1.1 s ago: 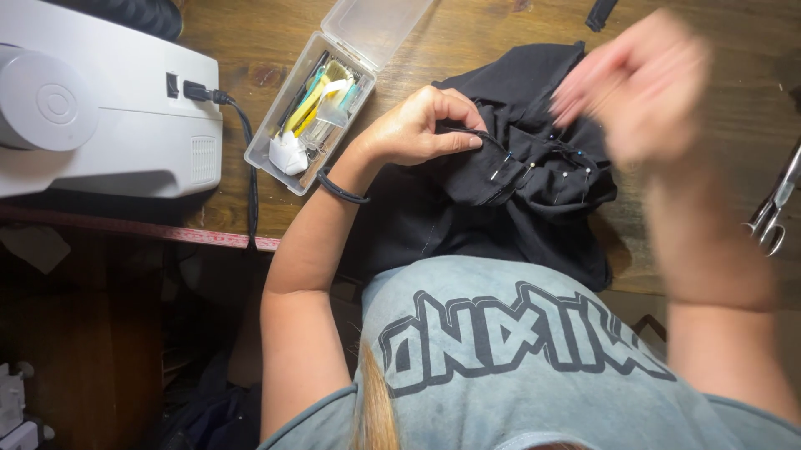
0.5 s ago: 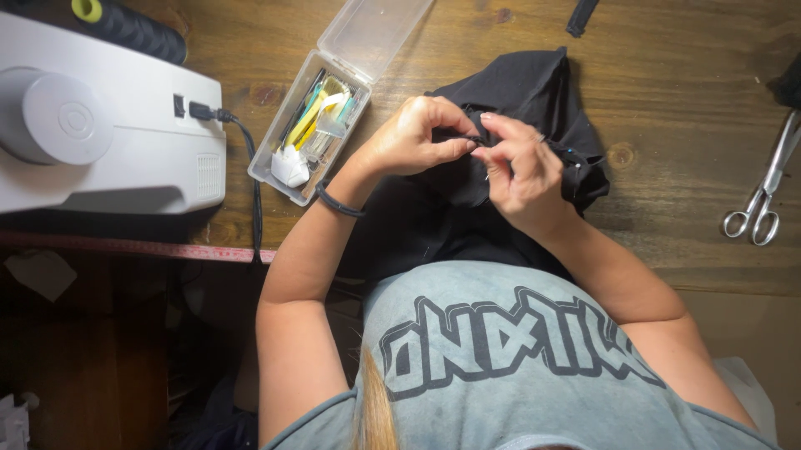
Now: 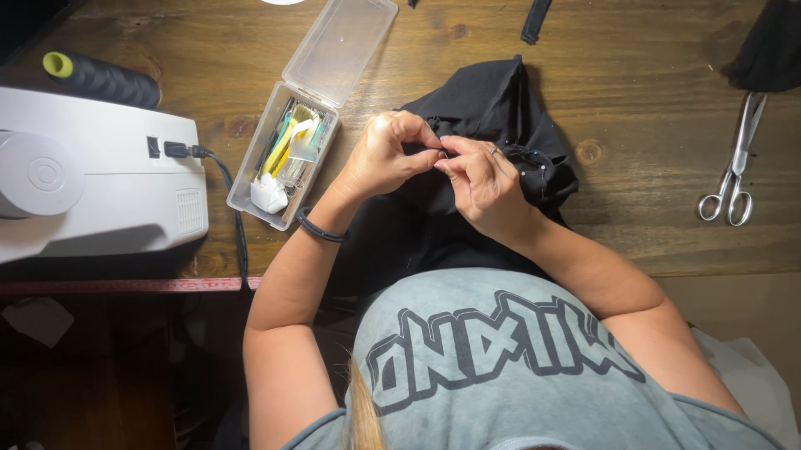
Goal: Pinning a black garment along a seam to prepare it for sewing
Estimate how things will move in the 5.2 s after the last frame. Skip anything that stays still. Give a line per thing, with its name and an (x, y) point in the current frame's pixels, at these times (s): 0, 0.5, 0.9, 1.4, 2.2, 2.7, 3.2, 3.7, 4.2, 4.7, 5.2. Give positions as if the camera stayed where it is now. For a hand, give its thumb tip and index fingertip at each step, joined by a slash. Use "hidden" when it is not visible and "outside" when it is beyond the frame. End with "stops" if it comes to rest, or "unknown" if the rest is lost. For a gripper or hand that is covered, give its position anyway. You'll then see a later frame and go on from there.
black garment: (457, 188) (460, 191) (461, 193) (460, 193) (457, 198) (457, 199) (473, 190) (460, 200) (465, 215) (462, 209) (459, 213)
white-headed sewing pin: (444, 153) (450, 149) (443, 134) (455, 146) (461, 158) hidden hidden hidden hidden hidden hidden
left hand: (440, 157)/(438, 149) (447, 161)/(444, 149) (444, 170)/(441, 151) (455, 175)/(452, 162) (450, 164)/(455, 165) (459, 160)/(460, 162) (423, 236)/(413, 230) (422, 223)/(408, 224) (397, 207)/(379, 188) (439, 181)/(451, 184) (459, 167)/(462, 169)
right hand: (437, 159)/(450, 167) (453, 140)/(469, 142) (447, 137)/(458, 125) (457, 141)/(465, 138) (467, 177)/(465, 141) (467, 165)/(461, 147) (461, 259)/(446, 246) (532, 159)/(536, 152) (536, 228)/(532, 191) (530, 177)/(528, 170) (482, 175)/(484, 171)

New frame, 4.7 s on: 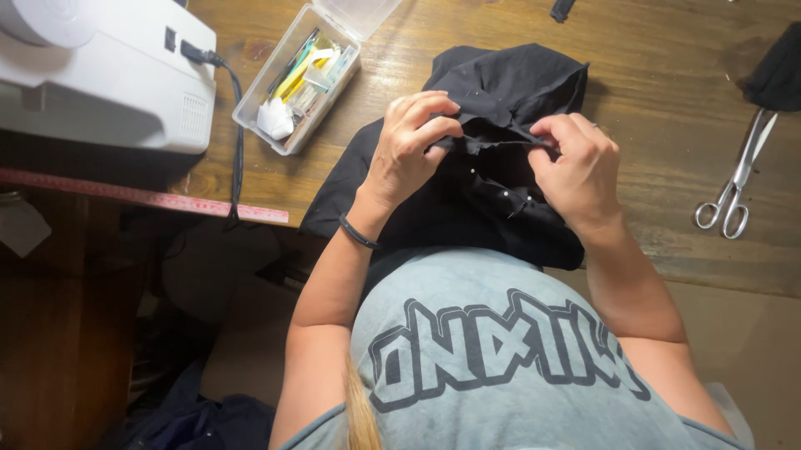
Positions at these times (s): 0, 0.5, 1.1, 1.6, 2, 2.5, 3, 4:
black garment: (466, 165) (462, 162) (472, 162) (472, 167) (461, 196) (463, 211) (469, 211) (453, 200)
left hand: (447, 133)/(459, 134) (471, 115)/(473, 118) (487, 99)/(491, 112) (472, 104)/(475, 67) (462, 151)/(444, 173) (479, 134)/(473, 126) (450, 145)/(451, 139) (440, 149)/(435, 149)
right hand: (537, 144)/(537, 135) (492, 125)/(495, 120) (488, 101)/(482, 89) (497, 95)/(496, 96) (521, 102)/(508, 109) (533, 125)/(514, 131) (522, 93)/(505, 97) (462, 114)/(457, 124)

